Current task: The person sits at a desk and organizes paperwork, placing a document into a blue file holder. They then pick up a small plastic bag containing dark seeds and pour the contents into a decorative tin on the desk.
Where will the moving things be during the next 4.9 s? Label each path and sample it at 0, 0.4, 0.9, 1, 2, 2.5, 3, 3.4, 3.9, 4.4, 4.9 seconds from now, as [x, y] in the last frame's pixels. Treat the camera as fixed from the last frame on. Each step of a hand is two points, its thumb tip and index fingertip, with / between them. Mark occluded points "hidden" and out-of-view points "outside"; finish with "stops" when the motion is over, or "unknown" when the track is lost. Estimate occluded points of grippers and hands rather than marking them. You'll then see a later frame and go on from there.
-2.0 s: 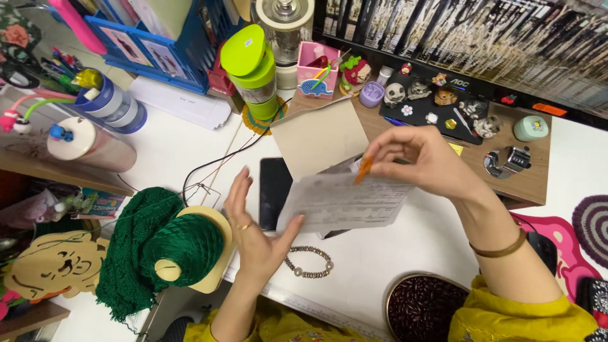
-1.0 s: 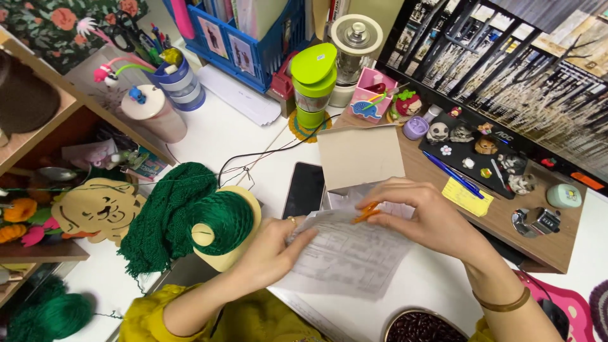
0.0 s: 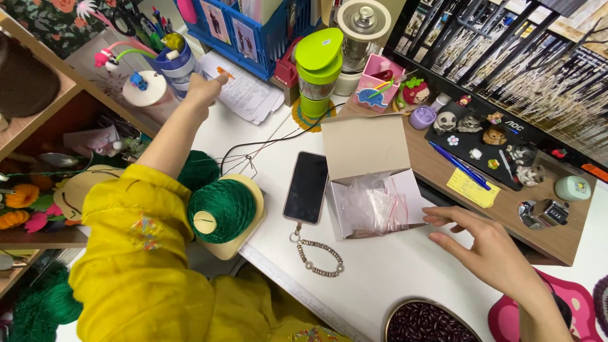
smartphone with beaded strap: [306, 187] [306, 187] [314, 183] [308, 177] [286, 173] stops
open cardboard box: [371, 178] [370, 184] [391, 188] [395, 182] [373, 157] stops
gold-rimmed tin of dark beans: [432, 326] [432, 326] [432, 326] [432, 326] [432, 326] [438, 325] [452, 272] [436, 246] [432, 237] [432, 245] [444, 247]
left hand: [224, 77]/[205, 76] [292, 246]/[294, 211] [325, 218]/[321, 190] [318, 209]/[317, 181] [391, 269]/[400, 261] [399, 235]/[408, 224] [392, 225]/[396, 220] [395, 225]/[401, 222] [397, 227]/[406, 221] [346, 186]/[344, 158] [348, 168]/[348, 168]
right hand: [430, 236]/[428, 216] [404, 252]/[399, 226] [396, 242]/[400, 249] [391, 240]/[394, 246] [464, 331]/[463, 305] [463, 320]/[456, 313] [440, 241]/[437, 244] [438, 215]/[436, 213] [430, 202]/[427, 200] [438, 230]/[437, 217] [438, 234]/[436, 224]

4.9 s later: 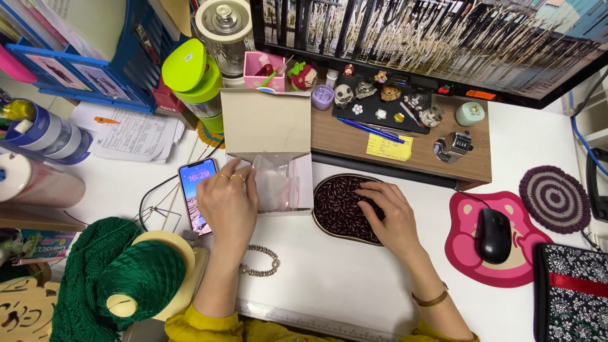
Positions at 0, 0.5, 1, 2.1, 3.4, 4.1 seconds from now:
small clear zip bag: [269, 181] [338, 185] [358, 195] [351, 219] [364, 206] [360, 189]
left hand: [252, 175]/[253, 174] [322, 174]/[327, 176] [360, 210]/[370, 165] [349, 193]/[350, 200] [350, 219]/[349, 223] [365, 223]/[356, 161]
right hand: [359, 202]/[355, 194] [359, 193]/[351, 190] [365, 199]/[368, 196] [358, 208]/[364, 207] [346, 235]/[344, 188] [341, 216]/[357, 164]

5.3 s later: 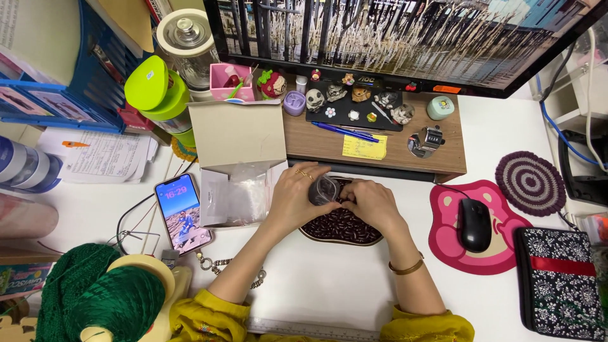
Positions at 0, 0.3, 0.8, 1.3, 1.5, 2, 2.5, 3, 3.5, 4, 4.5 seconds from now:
right hand: [348, 207]/[346, 202] [350, 203]/[346, 197] [347, 196]/[345, 190] [345, 202]/[346, 193] [343, 208]/[343, 198] [337, 180]/[335, 173] [348, 207]/[346, 200] [344, 183]/[339, 178] [346, 211]/[346, 201] [347, 190]/[343, 183] [356, 210]/[359, 203]

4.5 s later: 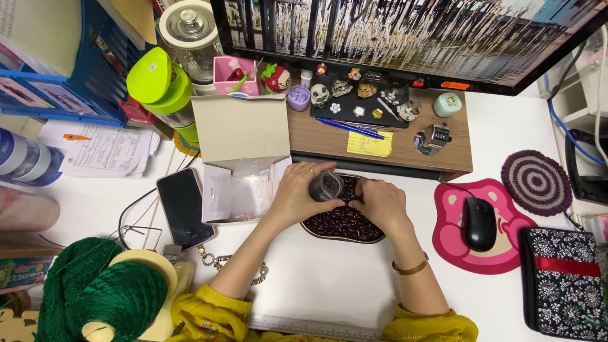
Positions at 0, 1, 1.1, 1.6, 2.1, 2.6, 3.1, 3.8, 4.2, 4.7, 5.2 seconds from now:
right hand: [357, 205]/[360, 198] [346, 207]/[347, 195] [345, 207]/[346, 200] [351, 181]/[348, 175] [347, 179]/[346, 173] [355, 213]/[357, 211] [351, 182]/[351, 180] [357, 206]/[357, 202] [354, 184]/[353, 179] [351, 207]/[349, 203] [351, 185]/[348, 179]

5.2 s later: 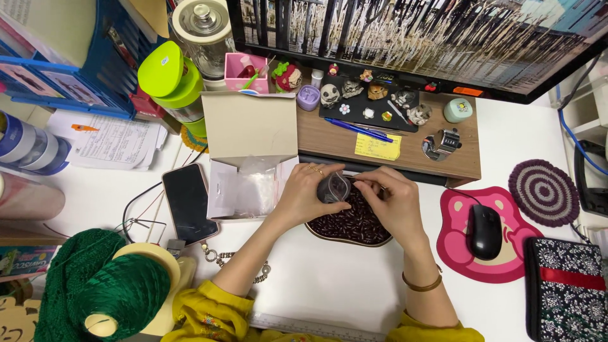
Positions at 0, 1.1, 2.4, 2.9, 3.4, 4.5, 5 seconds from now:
right hand: [358, 184]/[355, 178] [358, 182]/[359, 177] [357, 179]/[356, 177] [347, 202]/[344, 191] [355, 180]/[353, 175] [356, 181]/[349, 172] [364, 208]/[363, 202]

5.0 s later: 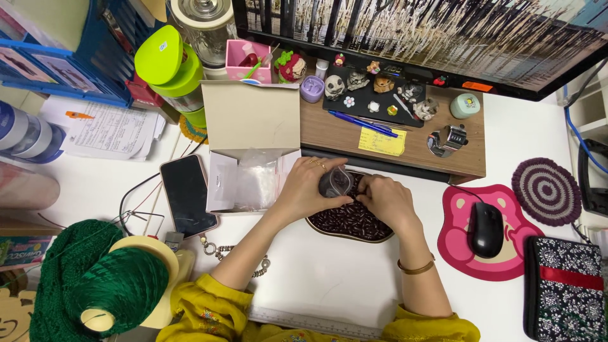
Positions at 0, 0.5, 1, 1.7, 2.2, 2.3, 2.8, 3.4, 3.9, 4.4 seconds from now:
right hand: [365, 200]/[364, 193] [358, 179]/[354, 169] [358, 206]/[358, 189] [362, 201]/[361, 198] [363, 186]/[361, 179] [359, 195]/[358, 183] [356, 185]/[355, 180] [351, 202]/[355, 187] [351, 205]/[355, 198] [350, 207]/[355, 199]

